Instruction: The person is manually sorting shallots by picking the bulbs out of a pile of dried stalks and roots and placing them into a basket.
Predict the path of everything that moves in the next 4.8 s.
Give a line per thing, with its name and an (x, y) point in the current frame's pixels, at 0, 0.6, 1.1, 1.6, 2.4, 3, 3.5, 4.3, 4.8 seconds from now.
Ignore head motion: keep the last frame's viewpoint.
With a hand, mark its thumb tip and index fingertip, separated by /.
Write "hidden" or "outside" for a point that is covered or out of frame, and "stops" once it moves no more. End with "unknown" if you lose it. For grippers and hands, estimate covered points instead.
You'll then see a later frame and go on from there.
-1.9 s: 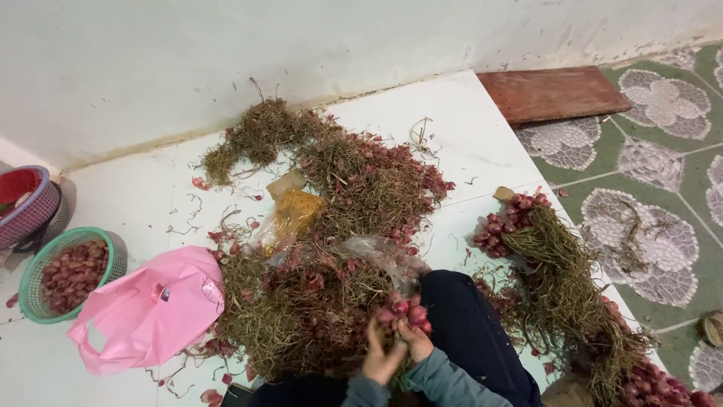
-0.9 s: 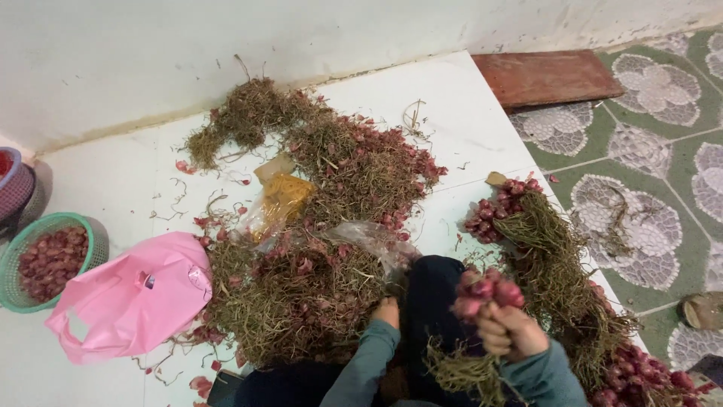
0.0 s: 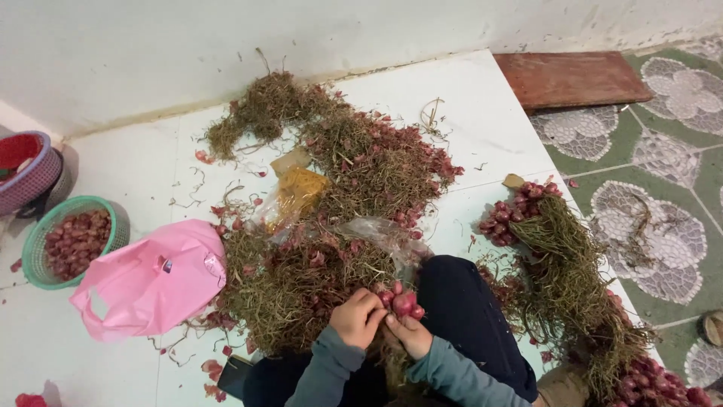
bunch of red shallots with dried stalks: (400, 308) (429, 310) (397, 313) (407, 342) (413, 323) (421, 299) (440, 306) (429, 308) (403, 306)
left hand: (385, 310)/(380, 311) (370, 311)/(364, 296) (402, 350)/(387, 342) (388, 327)/(383, 330) (319, 295)/(322, 283) (368, 298)/(367, 305) (304, 309)/(309, 295) (309, 313)/(298, 307) (304, 309)/(287, 307)
right hand: (387, 317)/(393, 338) (427, 306)/(430, 323) (392, 322)/(383, 325) (396, 359)/(394, 362) (408, 328)/(413, 342) (415, 299)/(402, 303) (431, 304)/(428, 324) (420, 310)/(419, 328) (397, 310)/(395, 335)

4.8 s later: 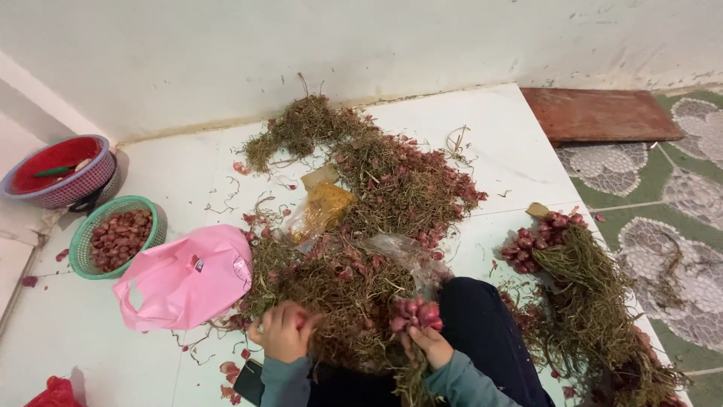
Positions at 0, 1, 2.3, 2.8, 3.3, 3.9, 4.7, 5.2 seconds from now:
bunch of red shallots with dried stalks: (416, 322) (423, 318) (347, 322) (375, 318) (372, 327) (421, 321) (491, 336) (428, 325)
left hand: (319, 316)/(302, 312) (301, 349)/(293, 326) (344, 341)/(335, 319) (299, 331)/(288, 311) (348, 310)/(345, 316) (317, 338)/(327, 321) (370, 314)/(363, 306) (369, 325)/(379, 320)
right hand: (409, 325)/(405, 351) (417, 321)/(415, 341) (337, 344)/(334, 331) (369, 321)/(369, 311) (366, 328)/(361, 325) (416, 320)/(426, 338) (496, 338)/(494, 360) (425, 325)/(416, 336)

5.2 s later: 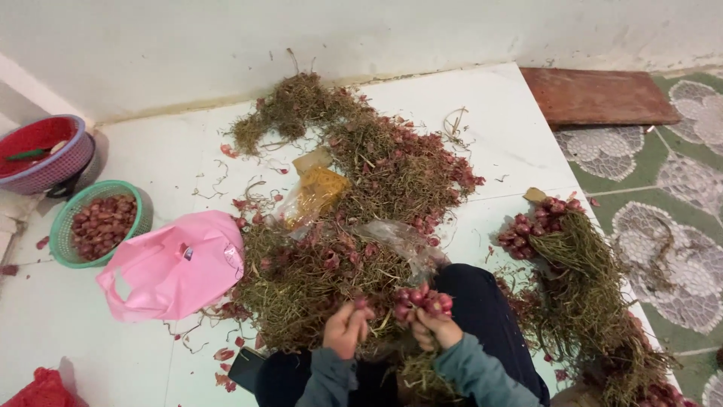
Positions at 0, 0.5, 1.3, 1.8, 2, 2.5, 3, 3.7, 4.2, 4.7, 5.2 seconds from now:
bunch of red shallots with dried stalks: (423, 309) (409, 316) (452, 307) (470, 304) (466, 306) (417, 324) (435, 312) (439, 321) (425, 310) (411, 300) (406, 310)
left hand: (363, 310)/(374, 305) (398, 336)/(397, 323) (424, 313)/(432, 301) (314, 304)/(315, 306) (302, 306)/(306, 306) (412, 351)/(404, 336) (388, 384)/(385, 384) (367, 314)/(364, 298) (355, 322)/(356, 301) (385, 301)/(382, 299) (396, 295)/(383, 302)
right hand: (419, 309)/(410, 319) (409, 324)/(406, 318) (468, 297)/(479, 312) (474, 299)/(491, 314) (465, 303)/(480, 320) (408, 323)/(409, 342) (429, 310)/(427, 311) (435, 321)/(433, 334) (418, 312)/(415, 326) (395, 302)/(389, 309) (384, 322)/(397, 332)

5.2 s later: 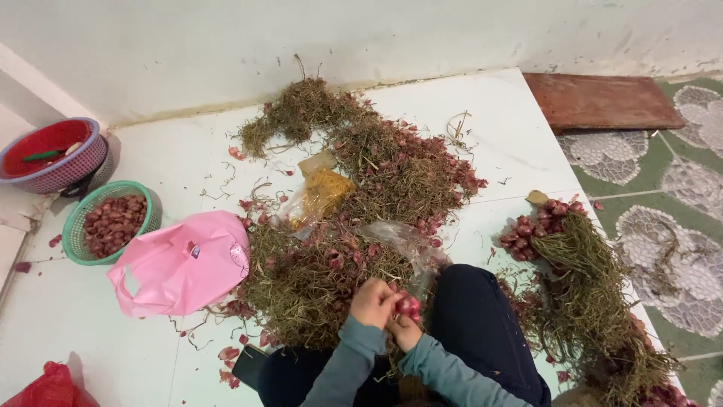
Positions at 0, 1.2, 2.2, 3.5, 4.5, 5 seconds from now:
bunch of red shallots with dried stalks: (406, 309) (485, 296) (406, 303) (462, 309) (407, 311) (395, 312)
left hand: (395, 292)/(382, 299) (367, 322)/(368, 309) (387, 297)/(374, 295) (307, 315)/(309, 296) (354, 317)/(351, 300) (386, 327)/(382, 319)
right hand: (383, 321)/(397, 330) (478, 295)/(459, 299) (393, 305)/(392, 318) (450, 305)/(464, 326) (395, 308)/(399, 324) (388, 309)/(387, 319)

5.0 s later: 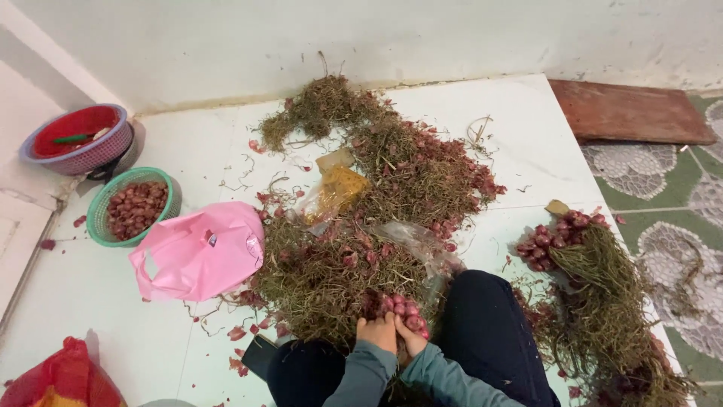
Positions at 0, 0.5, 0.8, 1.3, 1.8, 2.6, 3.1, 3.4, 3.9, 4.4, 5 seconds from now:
bunch of red shallots with dried stalks: (403, 317) (443, 304) (499, 295) (446, 312) (415, 314) (484, 294) (495, 299) (473, 299) (444, 302) (425, 295) (432, 302)
left hand: (393, 331)/(390, 323) (330, 331)/(326, 325) (342, 317)/(337, 318) (361, 294)/(358, 296) (412, 323)/(404, 310) (302, 330)/(324, 322) (379, 311)/(381, 300) (382, 301)/(380, 290) (357, 311)/(355, 292) (391, 334)/(384, 323) (399, 331)/(393, 316)
right hand: (396, 313)/(394, 323) (437, 295)/(437, 316) (491, 288)/(485, 304) (441, 309)/(440, 330) (409, 308)/(404, 314) (490, 281)/(484, 286) (496, 291)/(490, 312) (469, 295)/(477, 321) (440, 302)/(445, 327) (416, 304)/(407, 288) (421, 308)/(417, 295)

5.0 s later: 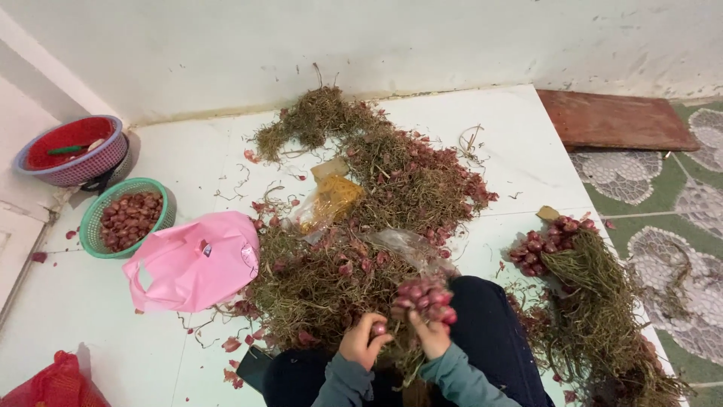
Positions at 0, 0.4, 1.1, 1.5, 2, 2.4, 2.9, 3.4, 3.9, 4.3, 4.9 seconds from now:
bunch of red shallots with dried stalks: (424, 306) (403, 321) (410, 323) (412, 317) (476, 302) (473, 313) (459, 318) (443, 311) (419, 300) (406, 299) (405, 309)
left hand: (391, 335)/(384, 321) (381, 319)/(383, 296) (396, 318)/(387, 320) (406, 343)/(405, 341) (339, 328)/(341, 325) (348, 293)/(353, 287) (364, 297)/(359, 284) (327, 279)/(324, 279) (351, 274)/(350, 266) (388, 295)/(396, 285) (371, 283)/(361, 253)
right hand: (412, 312)/(409, 299) (391, 332)/(398, 346) (394, 328)/(407, 349) (407, 313)/(389, 317) (470, 297)/(467, 308) (469, 310)/(465, 323) (454, 316)/(454, 337) (434, 310)/(436, 329) (410, 299)/(409, 318) (390, 300)/(385, 294) (396, 305)/(392, 304)

